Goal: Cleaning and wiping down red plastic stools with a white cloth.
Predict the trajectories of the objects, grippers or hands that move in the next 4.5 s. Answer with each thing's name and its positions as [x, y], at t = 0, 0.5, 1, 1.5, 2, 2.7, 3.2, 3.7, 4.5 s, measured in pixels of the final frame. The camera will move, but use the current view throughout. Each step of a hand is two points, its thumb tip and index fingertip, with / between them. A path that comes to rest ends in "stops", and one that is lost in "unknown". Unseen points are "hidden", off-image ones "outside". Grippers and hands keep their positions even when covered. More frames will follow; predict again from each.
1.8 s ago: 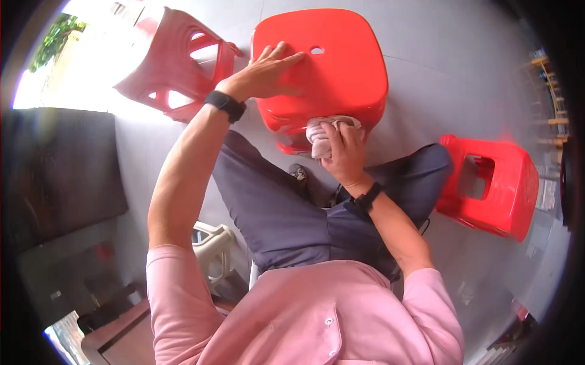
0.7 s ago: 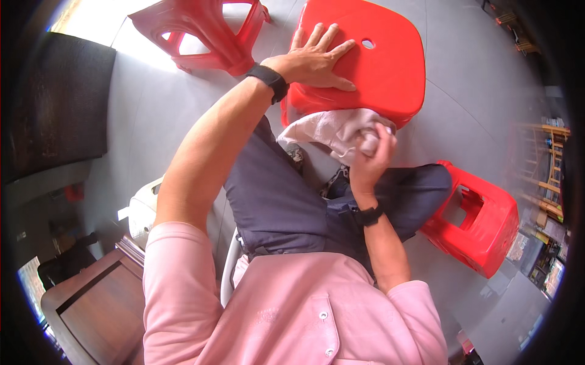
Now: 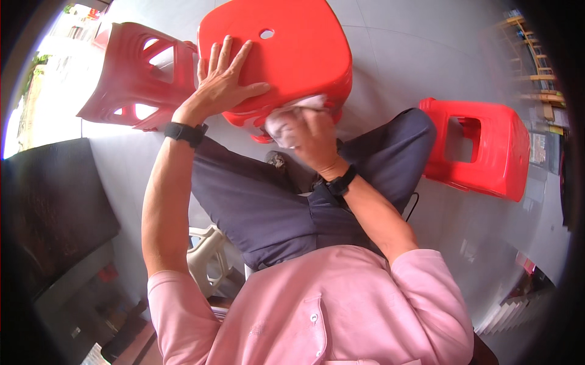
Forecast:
white cloth: [288, 122] [318, 130] [324, 124] [335, 91] [285, 125] [350, 115] [312, 119] [293, 130] [269, 121]
right hand: [289, 133]/[286, 116] [330, 118]/[328, 113] [334, 113]/[334, 109] [329, 98]/[339, 81] [276, 139]/[271, 131] [340, 111]/[342, 108] [308, 125]/[307, 115] [298, 122]/[299, 118] [294, 104]/[279, 101]

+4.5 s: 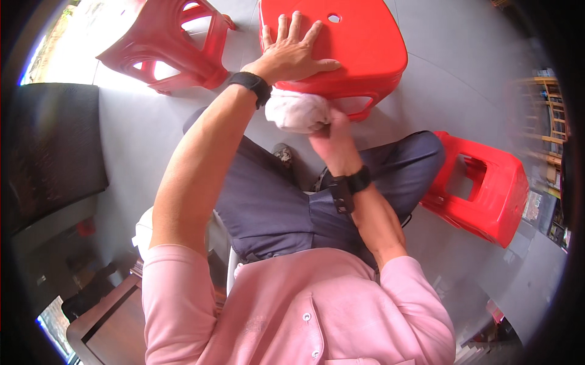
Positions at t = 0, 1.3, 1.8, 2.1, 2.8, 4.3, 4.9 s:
red plastic stool: [334, 47] [310, 43] [308, 46] stops
white cloth: [296, 110] [373, 101] [380, 57] [335, 120] [326, 143] [344, 79] [386, 29]
left hand: [339, 68]/[320, 21] [278, 25]/outside [335, 49]/[321, 17] [329, 46]/[313, 14] [337, 48]/[321, 17] stops
right hand: [325, 101]/[312, 94] [379, 80]/[379, 77] [371, 67]/[377, 56] [331, 121]/[343, 108] [324, 131]/[323, 135] [315, 113]/[331, 96] [383, 32]/[379, 33]

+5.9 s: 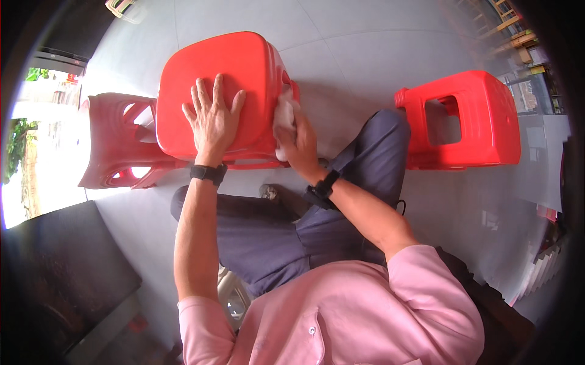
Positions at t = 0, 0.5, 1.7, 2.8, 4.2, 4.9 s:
white cloth: [284, 119] [274, 57] [327, 160] [247, 179] [295, 141] [281, 148]
right hand: [279, 127]/[288, 106] [267, 66]/[273, 58] [338, 147]/[335, 145] [265, 156]/[257, 158] [295, 124]/[292, 129] [292, 130]/[286, 139]

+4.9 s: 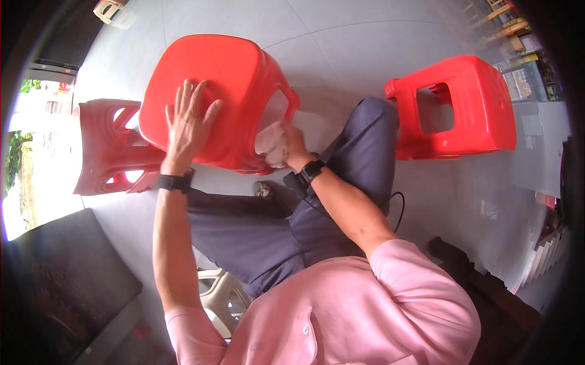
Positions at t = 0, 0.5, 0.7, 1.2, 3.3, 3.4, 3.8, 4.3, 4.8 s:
red plastic stool: [218, 102] [223, 94] [217, 101] [218, 97] [196, 112] [225, 90] [217, 100] [215, 101] [212, 104]
white cloth: [272, 143] [298, 105] [280, 132] [298, 98] [272, 95] [312, 100] [303, 110] [300, 102] [292, 69]
left hand: [216, 104]/[201, 82] [237, 100]/[214, 73] [228, 107]/[205, 83] [229, 104]/[207, 78] [196, 119]/[188, 97] [227, 97]/[220, 75] [213, 112]/[207, 87] [213, 111]/[206, 86] [192, 104]/[180, 91]
right hand: [283, 125]/[278, 134] [299, 90]/[301, 90] [284, 123]/[294, 120] [292, 87]/[297, 85] [282, 71]/[279, 73] [318, 80]/[321, 78] [299, 93]/[296, 97] [294, 86]/[290, 87] [300, 33]/[287, 37]

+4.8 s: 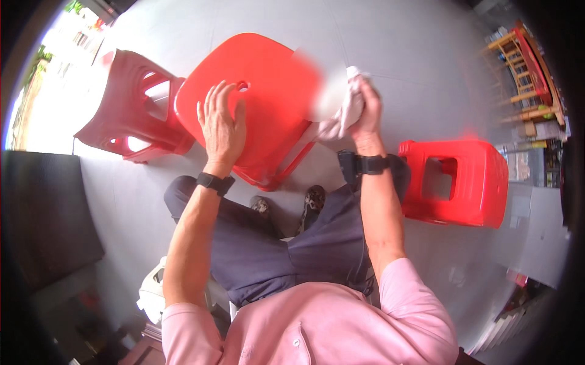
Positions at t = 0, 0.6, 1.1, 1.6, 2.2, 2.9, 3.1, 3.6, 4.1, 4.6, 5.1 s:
red plastic stool: [250, 108] [250, 108] [256, 106] [262, 107] [270, 109] [259, 109] [268, 106] [264, 106] [244, 111] [252, 113] [267, 108]
white cloth: [342, 108] [271, 74] [322, 69] [322, 156] [313, 139] [304, 169] [316, 161] [303, 177] [293, 182] [293, 178] [293, 184]
left hand: [240, 102]/[232, 84] [214, 100]/[215, 91] [218, 102]/[188, 101] [236, 95]/[220, 66] [273, 115]/[266, 88] [262, 119]/[256, 91] [275, 116]/[268, 89] [278, 115]/[268, 89] [259, 120]/[247, 94] [269, 118]/[259, 91] [281, 114]/[272, 88]
right hand: [361, 79]/[348, 77] [260, 93]/[258, 68] [313, 66]/[311, 66] [338, 123]/[338, 122] [315, 155]/[320, 154] [304, 155]/[302, 156] [318, 148]/[315, 152] [314, 164]/[305, 165] [289, 177]/[293, 181] [295, 169]/[304, 165] [291, 177]/[295, 176]

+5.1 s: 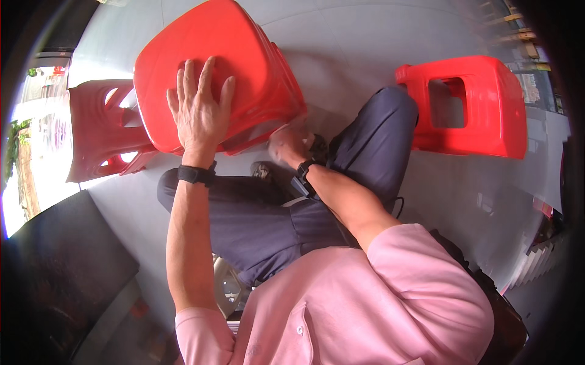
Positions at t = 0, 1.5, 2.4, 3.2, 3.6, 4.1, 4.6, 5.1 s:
red plastic stool: [218, 78] [217, 82] [235, 65] [217, 73] [204, 78] stops
white cloth: [285, 141] [303, 144] [302, 135] [277, 136] [246, 140] [286, 126] [273, 76] [265, 79]
right hand: [280, 134]/[285, 132] [289, 133]/[286, 129] [298, 123]/[298, 118] [281, 117]/[282, 119] [243, 162]/[232, 151] [288, 123]/[287, 117] [264, 79]/[275, 58] [244, 101]/[239, 86]

